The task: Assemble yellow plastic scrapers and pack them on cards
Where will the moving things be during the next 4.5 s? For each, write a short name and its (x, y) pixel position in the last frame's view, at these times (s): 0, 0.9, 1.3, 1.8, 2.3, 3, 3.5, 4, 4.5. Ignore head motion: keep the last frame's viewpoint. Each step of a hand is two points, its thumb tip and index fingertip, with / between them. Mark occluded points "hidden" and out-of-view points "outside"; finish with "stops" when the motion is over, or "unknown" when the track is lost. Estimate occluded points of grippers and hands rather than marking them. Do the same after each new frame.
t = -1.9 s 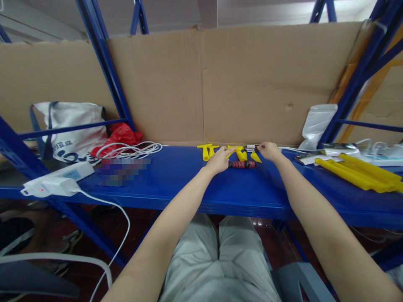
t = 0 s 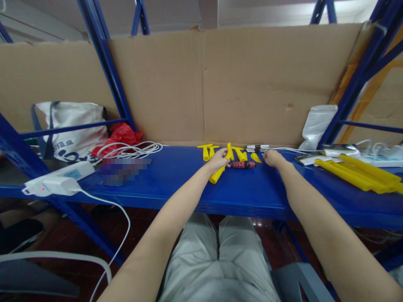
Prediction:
red and black screwdriver: (240, 164) (240, 164) (240, 164) (240, 164) (240, 164) (238, 165) (244, 153) (259, 138) (256, 138)
left hand: (229, 161)/(229, 147) (235, 160)/(236, 148) (235, 161)/(236, 149) (235, 162)/(237, 150) (236, 158)/(236, 146) (225, 157)/(224, 150) (224, 156)/(223, 150) (225, 159)/(224, 151) (229, 159)/(229, 152)
right hand: (267, 159)/(263, 159) (238, 149)/(242, 144) (236, 149)/(241, 144) (237, 149)/(240, 145) (236, 146)/(235, 146) (245, 171)/(251, 168) (251, 144)/(256, 148) (275, 121)/(275, 132) (271, 122)/(270, 131)

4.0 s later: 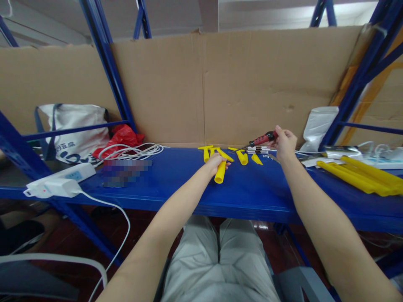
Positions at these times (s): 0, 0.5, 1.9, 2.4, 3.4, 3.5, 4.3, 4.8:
right hand: (276, 123)/(276, 133) (272, 124)/(271, 132) (268, 126)/(271, 133) (268, 125)/(268, 132) (267, 126)/(269, 134) (266, 126)/(270, 135) (266, 126)/(270, 133) (270, 124)/(267, 130)

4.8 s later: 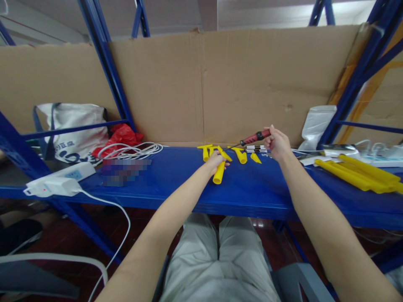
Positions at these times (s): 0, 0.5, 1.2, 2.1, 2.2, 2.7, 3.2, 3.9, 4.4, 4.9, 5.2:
red and black screwdriver: (253, 138) (253, 137) (252, 137) (252, 138) (253, 139) (251, 137) (254, 140) (251, 136) (251, 138) (255, 141) (246, 148)
left hand: (225, 160)/(224, 151) (225, 160)/(224, 152) (225, 160)/(223, 152) (225, 160)/(223, 152) (226, 160)/(223, 152) (225, 160)/(223, 152) (225, 160)/(223, 151) (225, 160)/(224, 152) (225, 160)/(224, 152) (223, 157)/(220, 147) (221, 157)/(217, 144)
right hand: (269, 123)/(266, 129) (266, 124)/(271, 134) (266, 124)/(271, 133) (265, 125)/(270, 134) (265, 125)/(269, 134) (264, 125)/(266, 132) (264, 126)/(270, 134) (265, 124)/(266, 132) (264, 125)/(268, 134) (266, 127)/(272, 134) (255, 135)/(261, 139)

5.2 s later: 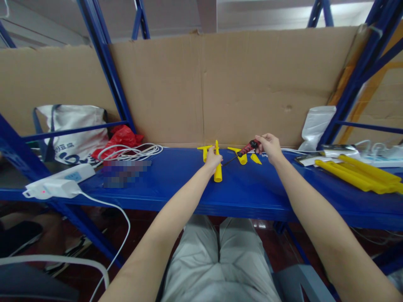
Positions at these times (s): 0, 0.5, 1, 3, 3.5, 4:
yellow plastic scraper: (218, 164) (220, 165) (221, 166) (222, 166) (222, 167) (217, 156)
red and black screwdriver: (246, 148) (241, 163) stops
black and white packaging card: (255, 148) (255, 148) (255, 148) (257, 147) (259, 130) (244, 140)
left hand: (221, 158)/(217, 145) (224, 163)/(224, 149) (224, 164)/(228, 155) (226, 162)/(227, 154) (225, 161)/(222, 156) (220, 149)/(219, 147)
right hand: (255, 136)/(261, 139) (249, 159)/(253, 163) (255, 161)/(258, 164) (261, 149)/(269, 146) (267, 132)/(271, 130) (254, 142)/(256, 140)

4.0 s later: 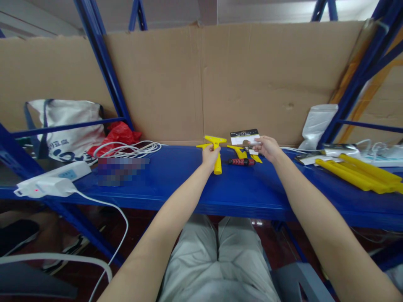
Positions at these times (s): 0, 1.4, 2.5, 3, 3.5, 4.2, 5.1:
yellow plastic scraper: (217, 154) hidden (237, 162) (232, 163) (236, 163) (326, 156) (331, 166)
black and white packaging card: (245, 138) (224, 146) (226, 140) (216, 146) (220, 147) (306, 134) (312, 155)
right hand: (254, 140)/(257, 138) (232, 146)/(243, 147) (234, 143)/(239, 142) (224, 158)/(226, 141) (229, 161)/(222, 155) (307, 149)/(304, 143) (322, 158)/(317, 154)

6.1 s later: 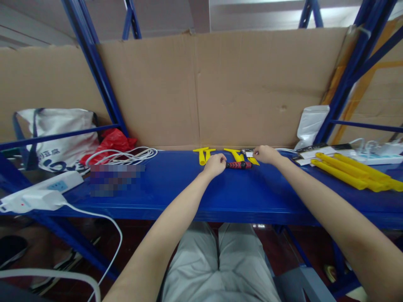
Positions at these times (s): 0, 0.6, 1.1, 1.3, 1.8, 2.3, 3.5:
yellow plastic scraper: (236, 155) (235, 155) (231, 155) (228, 155) (225, 158) (225, 150) (226, 152)
left hand: (223, 162)/(227, 162) (223, 161)/(227, 162) (223, 163)/(227, 154) (227, 166)/(227, 151) (229, 163)/(231, 152) (224, 151)/(225, 146) (226, 158)/(226, 152)
right hand: (255, 155)/(253, 156) (237, 161)/(238, 156) (237, 152)/(237, 150) (233, 152)/(233, 150) (227, 153)/(226, 155) (231, 152)/(227, 153) (233, 147)/(232, 146)

